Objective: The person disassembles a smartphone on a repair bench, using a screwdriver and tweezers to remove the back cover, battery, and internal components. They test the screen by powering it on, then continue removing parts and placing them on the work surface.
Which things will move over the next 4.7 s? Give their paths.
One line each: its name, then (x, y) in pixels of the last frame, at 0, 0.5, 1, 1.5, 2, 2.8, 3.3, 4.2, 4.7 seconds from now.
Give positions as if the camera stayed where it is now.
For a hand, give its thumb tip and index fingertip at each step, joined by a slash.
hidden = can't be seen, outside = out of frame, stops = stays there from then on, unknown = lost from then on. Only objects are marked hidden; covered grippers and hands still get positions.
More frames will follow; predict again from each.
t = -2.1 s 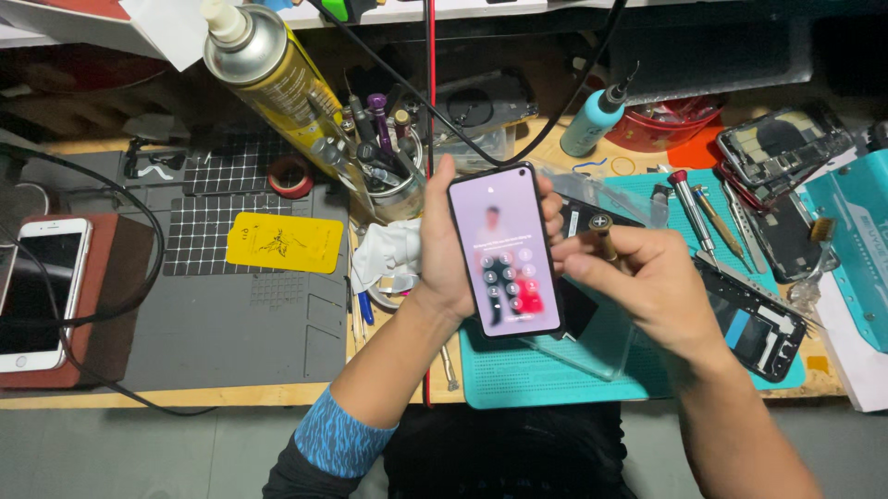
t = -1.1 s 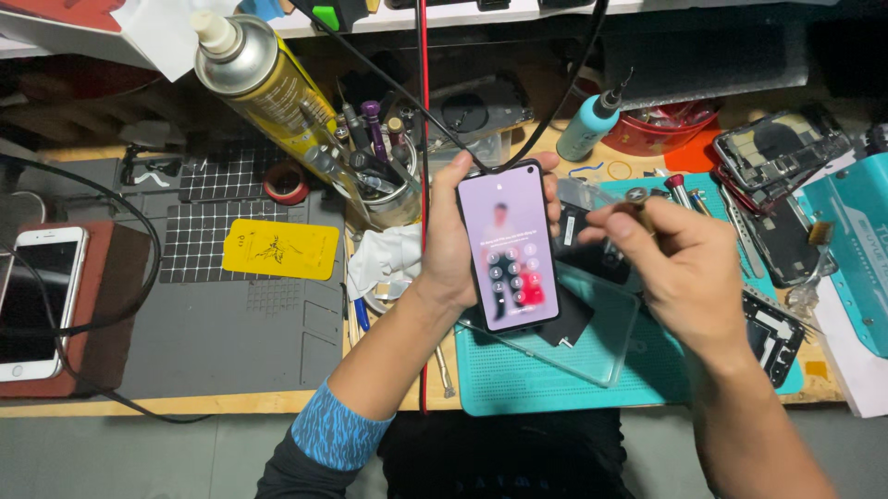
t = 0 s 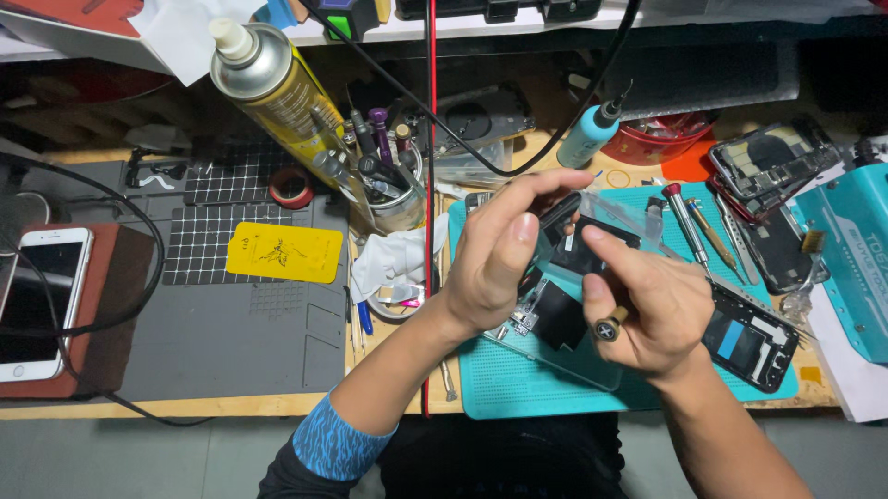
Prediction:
smartphone with back cover removed: (547, 243) (525, 264) (522, 267) (518, 264) (521, 262) (518, 265) (523, 269) (565, 246) (572, 272)
brass-handled screwdriver: (612, 324) (566, 333) (564, 339) (627, 308) (600, 323) (633, 330) (642, 313) (662, 240) (693, 234)
piece of yellow tape: hidden hidden hidden hidden hidden hidden hidden (565, 192) (574, 219)
left hand: (528, 222)/(573, 186) (482, 168)/(569, 167) (480, 170)/(562, 167) (473, 164)/(556, 163) (478, 167)/(561, 171) (469, 166)/(554, 177) (475, 169)/(566, 176) (544, 236)/(555, 193) (547, 266)/(562, 216)
right hand: (591, 268)/(592, 232) (560, 296)/(534, 257) (561, 310)/(532, 271) (598, 272)/(589, 248) (578, 280)/(567, 247) (608, 284)/(588, 264) (607, 276)/(606, 245) (606, 250)/(592, 246) (620, 247)/(619, 221)

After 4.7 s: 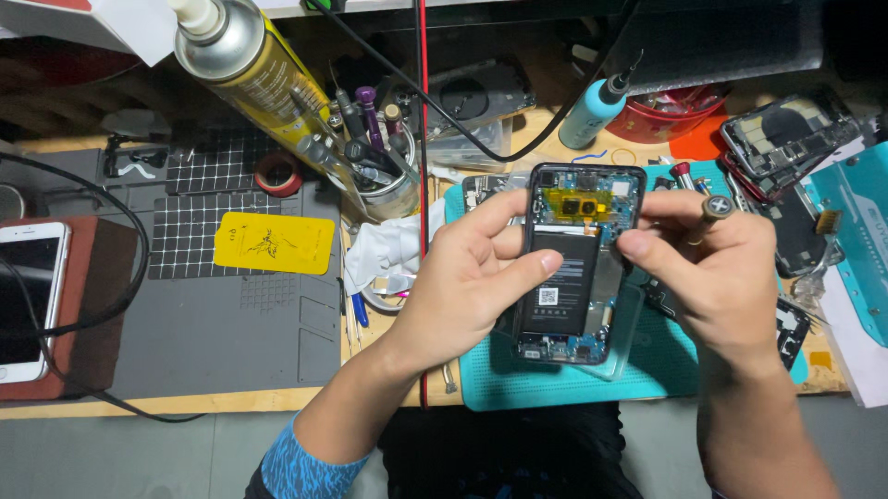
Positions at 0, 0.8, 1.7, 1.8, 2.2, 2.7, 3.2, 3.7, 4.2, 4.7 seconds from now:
smartphone with back cover removed: (577, 263) (569, 257) (550, 267) (549, 266) (523, 236) (529, 248) (610, 249) (597, 229) (582, 222) (561, 225)
brass-handled screwdriver: (708, 220) (728, 211) (678, 219) (671, 223) (633, 192) (616, 241) (601, 284) stops
curved metal tweezers: (741, 197) (741, 197) (741, 197) (741, 197) (741, 197) (741, 197) (741, 197) (749, 177) (727, 185) (773, 154)
piece of yellow tape: (579, 207) (572, 208) (557, 215) (551, 210) (530, 175) (554, 205) (640, 207) (618, 190) (595, 174) (576, 180)
left hand: (550, 260)/(566, 204) (540, 216)/(557, 210) (535, 218)/(550, 207) (534, 215)/(549, 200) (527, 197)/(534, 162) (553, 239)/(553, 179) (636, 237)/(635, 181) (617, 212)/(613, 158) (594, 199)/(591, 160) (578, 205)/(578, 163)
right hand: (628, 236)/(627, 207) (626, 240)/(628, 219) (599, 250)/(601, 227) (598, 250)/(600, 223) (619, 212)/(619, 193) (560, 278)/(573, 263) (754, 211)/(768, 205) (735, 203)/(748, 198) (729, 209)/(746, 201) (789, 196)/(776, 180)

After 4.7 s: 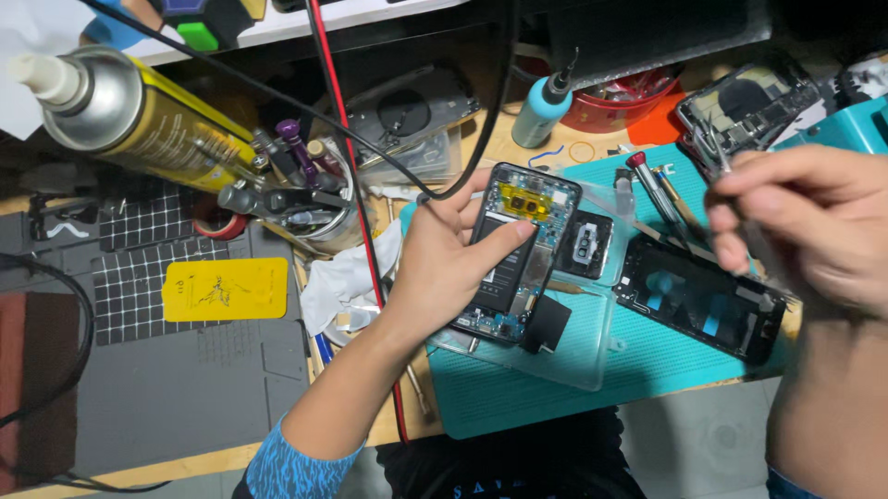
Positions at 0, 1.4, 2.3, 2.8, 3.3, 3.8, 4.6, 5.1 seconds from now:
smartphone with back cover removed: (515, 252) (518, 284) (515, 290) (517, 292) (506, 286) (497, 267) (482, 285) (440, 298)
curved metal tweezers: (721, 169) (663, 195) (643, 192) (645, 188) (674, 186) (723, 170) (702, 124) (514, 136)
piece of yellow tape: (524, 202) (545, 247) (546, 250) (549, 254) (552, 250) (618, 252) (577, 165) (448, 196)
left hand: (529, 231)/(525, 182) (533, 275)/(535, 207) (536, 278)/(532, 208) (535, 275)/(542, 214) (530, 266)/(538, 209) (514, 239)/(516, 180) (496, 260)/(483, 196) (450, 271)/(428, 208)
right hand: (748, 197)/(733, 182) (602, 213)/(614, 192) (594, 200)/(600, 198) (604, 207)/(611, 209) (644, 203)/(643, 209) (705, 170)/(695, 194) (643, 123)/(654, 124) (462, 142)/(483, 146)

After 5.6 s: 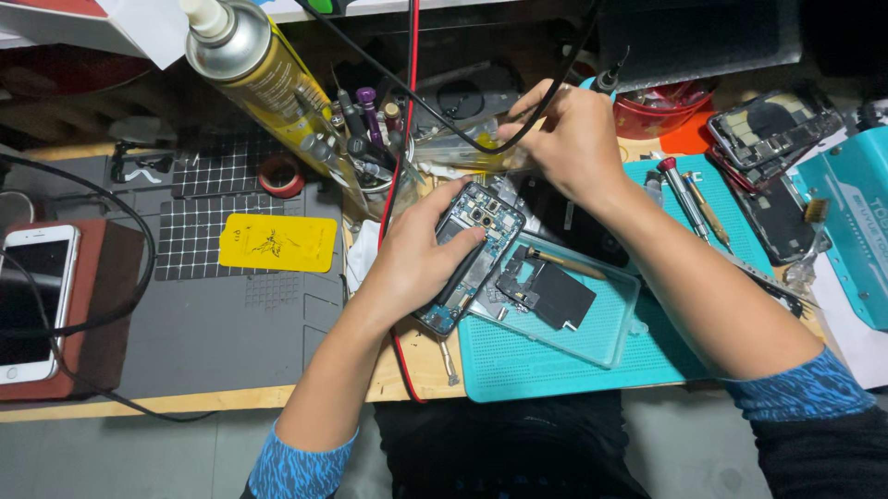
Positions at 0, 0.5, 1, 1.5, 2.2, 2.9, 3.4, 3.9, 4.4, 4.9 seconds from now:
smartphone with back cover removed: (468, 259) (484, 245) (554, 228) (554, 203) (544, 174) (524, 168) (529, 164) (560, 179) (538, 213) (549, 240)
curved metal tweezers: (536, 109) (627, 132) (655, 166) (657, 150) stops
left hand: (480, 234)/(463, 180) (495, 222)/(490, 164) (537, 212)/(535, 150) (533, 188)/(528, 129) (533, 182)/(513, 111) (520, 161)/(510, 103) (509, 173)/(496, 108) (535, 190)/(529, 127) (515, 220)/(509, 163) (544, 200)/(535, 192)
right hand: (491, 119)/(505, 110) (627, 167)/(639, 143) (672, 182)/(690, 164) (587, 184)/(594, 141) (575, 187)/(594, 109) (554, 208)/(579, 103) (564, 192)/(574, 117) (592, 176)/(618, 117) (559, 195)/(560, 138) (573, 210)/(567, 165)

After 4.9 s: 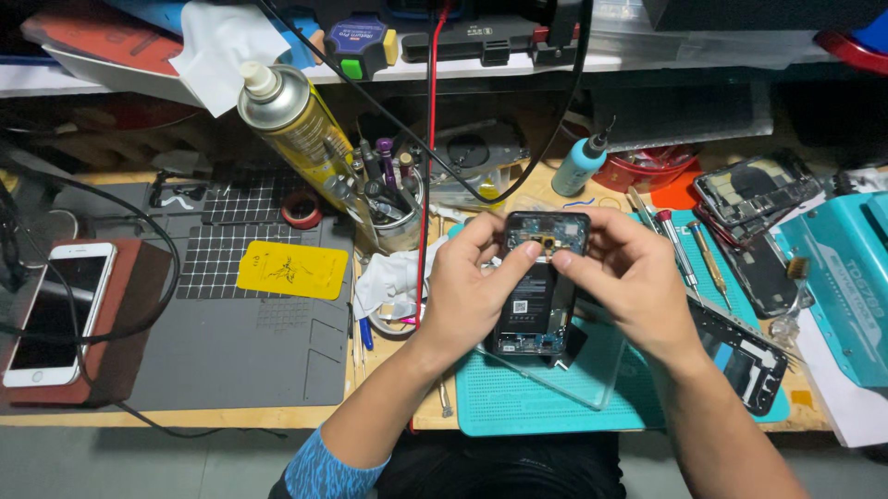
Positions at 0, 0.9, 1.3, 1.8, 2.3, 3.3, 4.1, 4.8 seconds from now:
smartphone with back cover removed: (538, 284) (548, 234) (550, 229) (504, 223) (490, 226) (510, 271) stops
black inner cover plate with charging pad: (569, 345) (569, 345) (569, 345) (569, 345) (543, 322) (591, 259) stops
left hand: (535, 248)/(527, 240) (539, 251)/(544, 224) (527, 256)/(536, 226) (496, 242)/(505, 212) (485, 250)/(493, 201) (528, 277)/(558, 233) (533, 279)/(561, 236) (537, 279)/(566, 237)
right hand: (560, 258)/(557, 217) (581, 260)/(576, 228) (593, 253)/(582, 226) (563, 302)/(562, 284) (546, 340)/(544, 309) (618, 254)/(609, 264) (602, 246)/(600, 229) (604, 248)/(614, 210)

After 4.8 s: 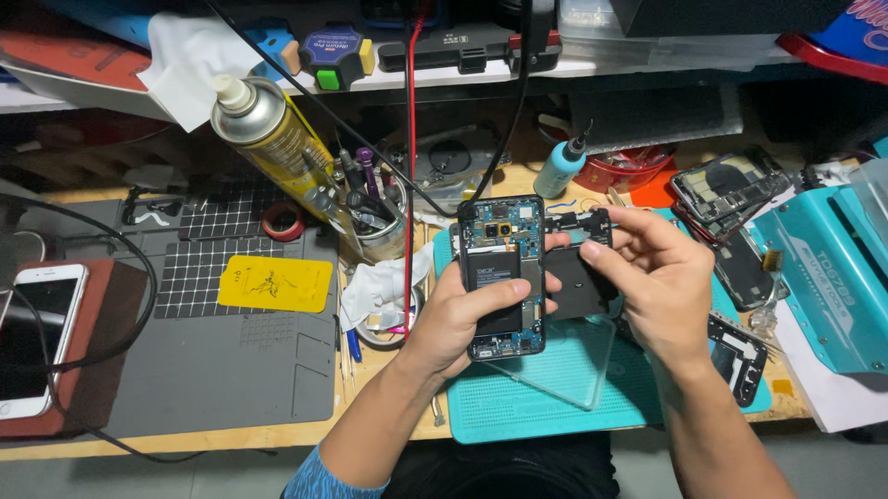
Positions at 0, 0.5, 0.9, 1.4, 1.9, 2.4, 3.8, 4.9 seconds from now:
smartphone with back cover removed: (504, 277) (510, 273) (509, 264) (513, 264) (515, 267) (517, 271) (512, 284) (517, 288)
black inner cover plate with charging pad: (580, 263) (584, 264) (582, 248) (584, 215) (583, 214) (587, 216) (599, 269) (611, 268)
left hand: (526, 286)/(553, 242) (519, 266)/(555, 238) (511, 251)/(552, 223) (534, 258)/(552, 216) (536, 261)/(554, 223) (537, 265)/(557, 230) (534, 281)/(567, 239) (543, 295)/(567, 252)
right hand: (590, 251)/(598, 213) (610, 236)/(607, 205) (612, 249)/(630, 223) (558, 264)/(553, 252) (556, 269)/(550, 261) (555, 275)/(551, 264) (615, 245)/(621, 224) (624, 242)/(630, 234)

